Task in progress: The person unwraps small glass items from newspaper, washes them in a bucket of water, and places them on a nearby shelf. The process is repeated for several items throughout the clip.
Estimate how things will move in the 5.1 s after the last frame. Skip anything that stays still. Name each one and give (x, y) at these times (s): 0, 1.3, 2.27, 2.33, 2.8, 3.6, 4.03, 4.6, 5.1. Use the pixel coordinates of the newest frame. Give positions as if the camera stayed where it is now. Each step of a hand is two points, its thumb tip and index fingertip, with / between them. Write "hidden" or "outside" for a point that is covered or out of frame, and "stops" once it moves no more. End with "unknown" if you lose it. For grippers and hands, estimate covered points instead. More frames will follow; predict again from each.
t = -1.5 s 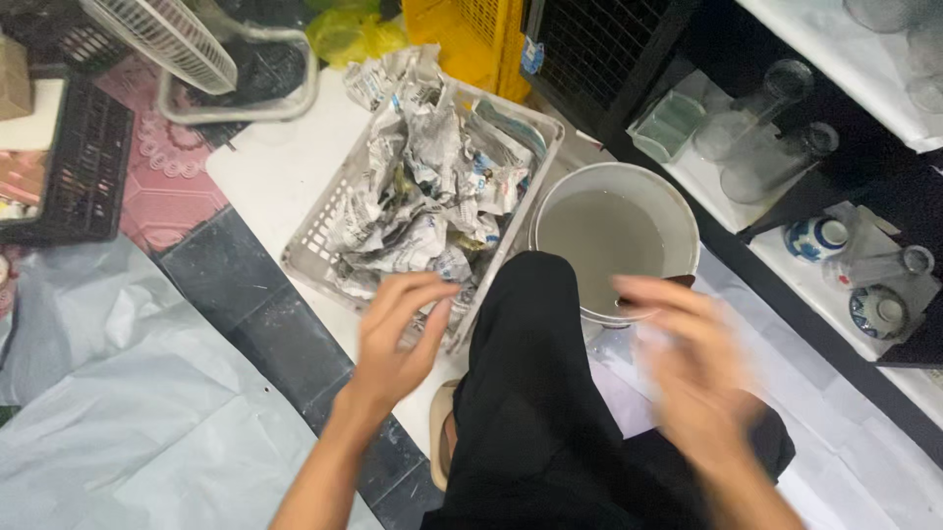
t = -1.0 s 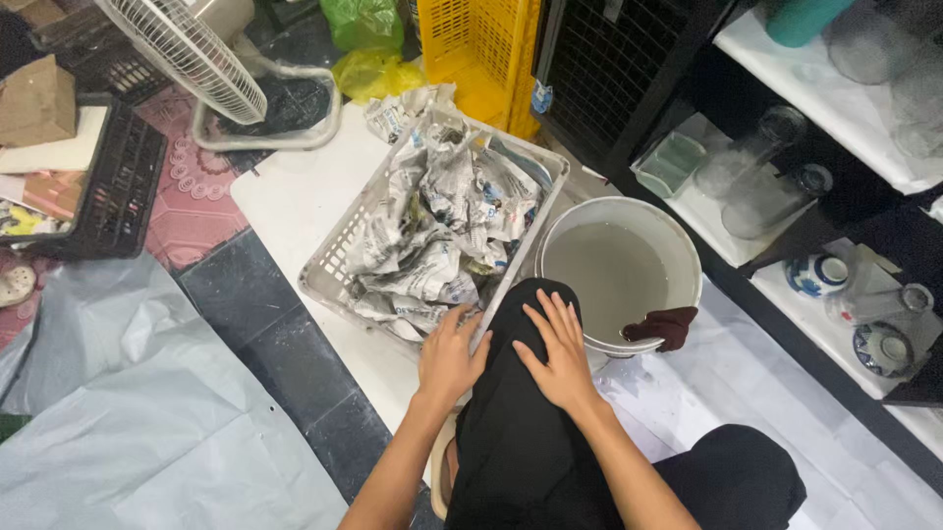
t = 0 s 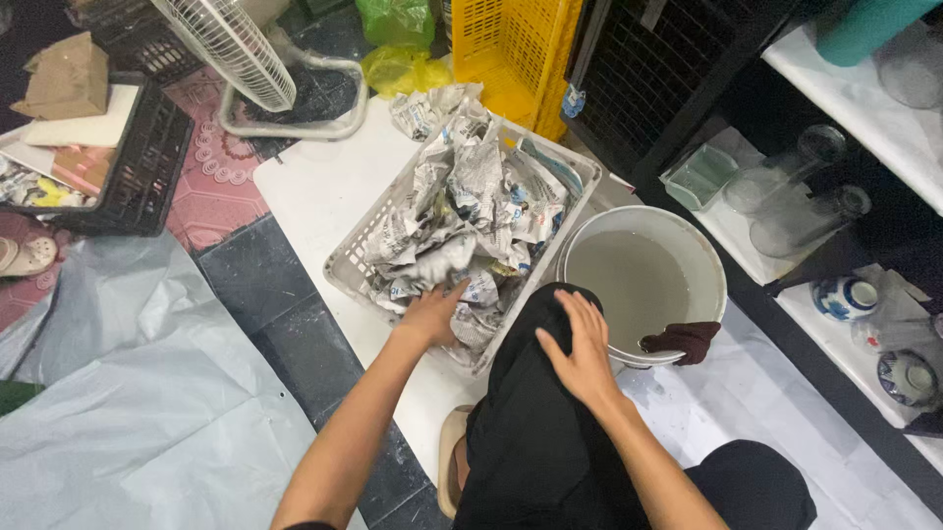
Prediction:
left hand: (455, 345)/(463, 274) (440, 280)/(439, 268) (447, 298)/(443, 275) (445, 296)/(440, 277) (423, 277)/(416, 271) (437, 307)/(427, 269) (429, 293)/(427, 289) (425, 310)/(428, 292) (419, 313)/(416, 300)
right hand: (540, 335)/(558, 293) (481, 326)/(490, 297) (488, 298)/(493, 271) (487, 294)/(493, 267) (483, 289)/(491, 284) (448, 365)/(427, 341) (465, 321)/(475, 312) (458, 314)/(457, 301) (492, 285)/(493, 283)

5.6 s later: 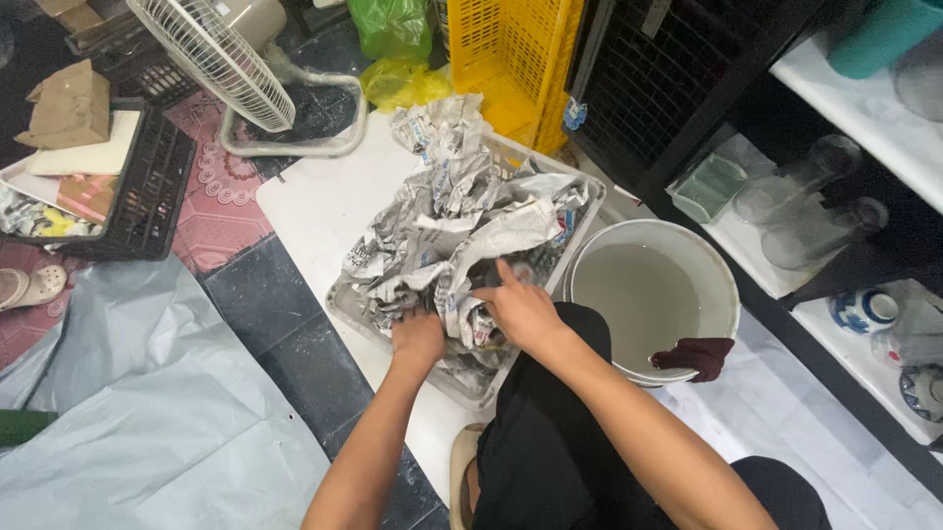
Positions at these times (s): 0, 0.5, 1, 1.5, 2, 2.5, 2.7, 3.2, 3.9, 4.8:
newspaper wrapper with red lettering: hidden (498, 341) (532, 316) (549, 344) (636, 388) (621, 379) (602, 362) (561, 341) (598, 382) (630, 426)
cup-shaped newspaper bundle: hidden (480, 339) (521, 329) (541, 369) (613, 403) (575, 385) (531, 362) (471, 309) hidden hidden
left hand: (436, 337)/(430, 320) (449, 291)/(442, 264) (472, 325)/(464, 293) (579, 392)/(555, 328) (636, 435)/(619, 350) (611, 422)/(581, 344) (565, 395)/(526, 327) (484, 338)/(443, 295) (595, 421)/(604, 359) (620, 451)/(628, 420)
right hand: (490, 309)/(475, 295) (508, 320)/(495, 310) (562, 311)/(549, 318) (582, 339)/(570, 342) (635, 414)/(640, 384) (660, 368)/(637, 358) (632, 344)/(610, 342) (588, 318)/(579, 320) (626, 366)/(618, 360) (645, 453)/(666, 409)

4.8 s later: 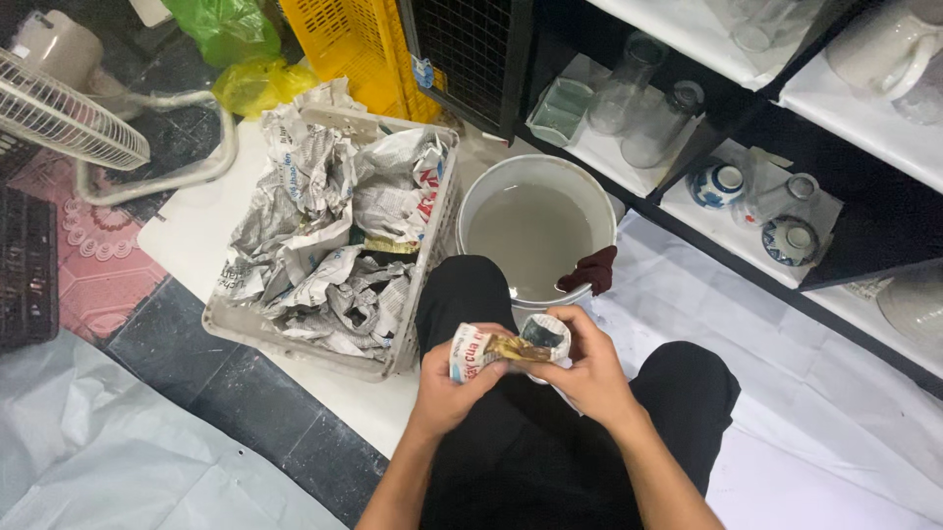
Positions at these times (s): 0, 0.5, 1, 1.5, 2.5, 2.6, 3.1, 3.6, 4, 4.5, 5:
small clear stemmed glass: hidden hidden hidden hidden (493, 339) (494, 353) (443, 332) (442, 307) (518, 258) (526, 259) hidden
newspaper wrapper with red lettering: (508, 346) (516, 378) (511, 359) (546, 326) (533, 275) (496, 274) (370, 303) (382, 301) hidden hidden hidden
left hand: (501, 370)/(505, 342) (471, 355)/(488, 360) (546, 383)/(522, 331) (539, 382)/(534, 329) (501, 339)/(522, 327) (483, 335)/(520, 328) (434, 332)/(462, 318) (442, 312)/(461, 298) (528, 267)/(529, 258) (541, 258)/(530, 257) (535, 273)/(525, 280)
right hand: (528, 366)/(537, 322) (532, 353)/(527, 338) (534, 340)/(530, 310) (589, 319)/(563, 300) (554, 282)/(565, 257) (516, 285)/(527, 266) (385, 329)/(373, 317) (355, 350)/(353, 320) (541, 292)/(539, 270) (554, 287)/(556, 278) (553, 287)/(553, 276)

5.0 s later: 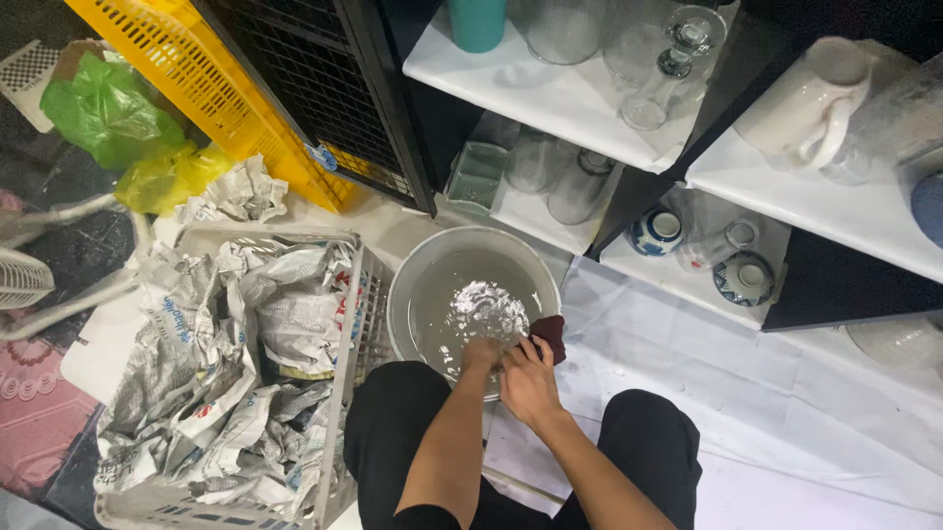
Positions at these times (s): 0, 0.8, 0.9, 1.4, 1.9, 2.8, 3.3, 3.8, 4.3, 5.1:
small clear stemmed glass: hidden hidden hidden hidden hidden hidden (496, 342) (514, 337) (537, 332) (763, 343)
left hand: (495, 338)/(487, 345) (488, 337)/(473, 339) (489, 348)/(472, 342) (497, 352)/(484, 351) (480, 351)/(470, 322) (483, 352)/(478, 327) (479, 351)/(480, 331) (484, 348)/(484, 330) (505, 346)/(496, 332) (516, 364)/(513, 346)
right hand: (506, 374)/(505, 360) (499, 370)/(504, 366) (498, 382)/(504, 371) (486, 327)/(485, 339) (480, 338)/(487, 339) (505, 305)/(509, 306) (500, 315)/(499, 312) (498, 327)/(505, 319) (514, 321)/(523, 305) (709, 328)/(725, 309)

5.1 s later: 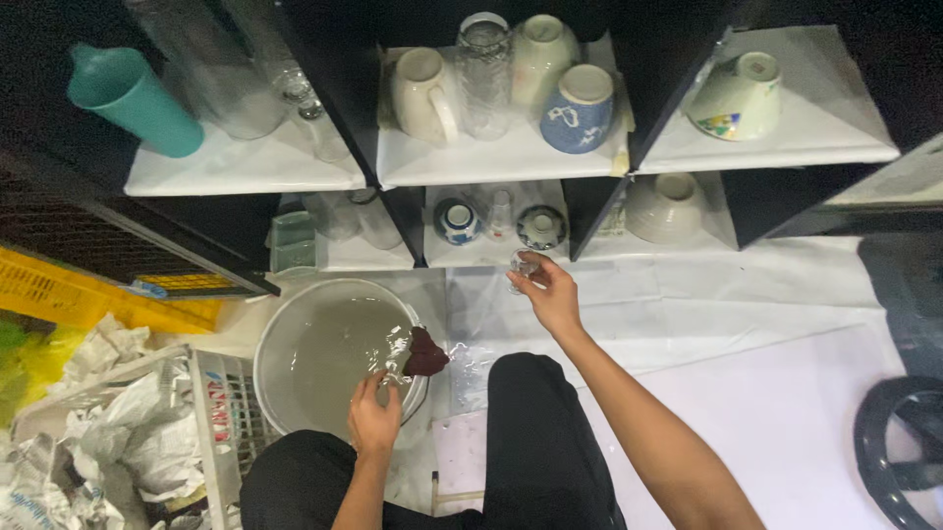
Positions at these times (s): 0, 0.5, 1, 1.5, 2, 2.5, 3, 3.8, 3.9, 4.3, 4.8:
small clear stemmed glass: (523, 271) (483, 240) (449, 227) stops
left hand: (391, 383)/(383, 368) (393, 382)/(385, 371) (390, 384)/(383, 373) (392, 381)/(385, 373) (430, 316)/(407, 290) (234, 443)/(215, 429) (195, 475)/(192, 466) (205, 504)/(189, 503) (204, 506)/(189, 502) (187, 529)/(178, 512) (216, 526)/(198, 507)
right hand: (511, 275)/(520, 253) (472, 246)/(482, 229) (450, 238)/(458, 221) (464, 263)/(482, 243) (455, 303)/(466, 274) (325, 382)/(320, 358) (276, 418)/(273, 396) (302, 407)/(298, 390) (328, 393)/(327, 376) (356, 372)/(354, 356) (352, 394)/(341, 361)

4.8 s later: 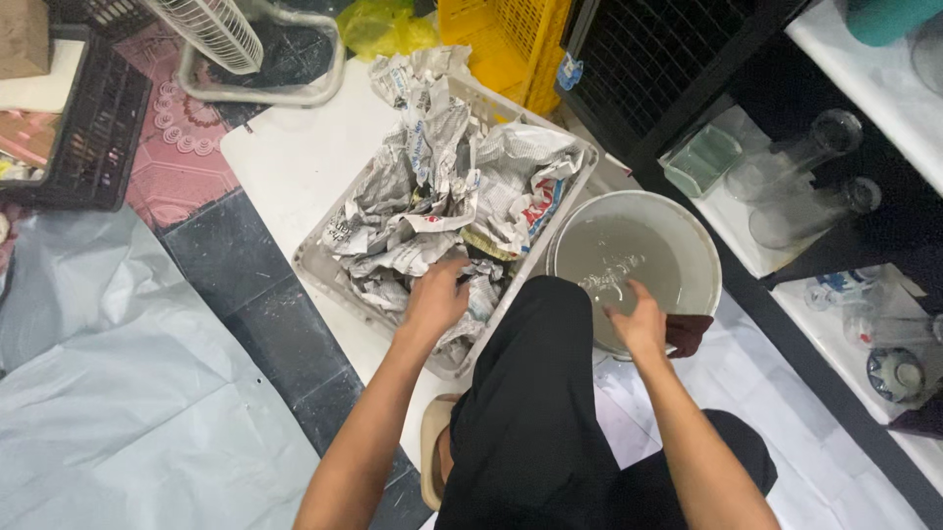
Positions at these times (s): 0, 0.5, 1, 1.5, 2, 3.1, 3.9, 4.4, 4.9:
small clear glass: hidden hidden hidden hidden hidden (491, 310) (457, 302) (485, 331) (508, 342)
small newspaper wrapper: hidden hidden hidden hidden hidden (481, 337) (476, 324) (508, 328) (520, 353)
pile of crumpled newspaper: (442, 206) (444, 212) (441, 205) (444, 198) (441, 197) (460, 212) stops
left hand: (466, 286)/(466, 262) (471, 296)/(480, 280) (472, 286)/(474, 280) (479, 277)/(470, 227) (490, 268)/(489, 252) (473, 339)/(476, 314) (457, 319)/(457, 283) (477, 355)/(478, 319) (494, 367)/(504, 329)
right hand: (606, 307)/(625, 279) (502, 295)/(493, 290) (518, 254)/(504, 220) (515, 241)/(500, 220) (512, 243)/(498, 227) (511, 325)/(510, 289) (500, 370)/(493, 355) (516, 342)/(507, 319) (529, 356)/(527, 328)

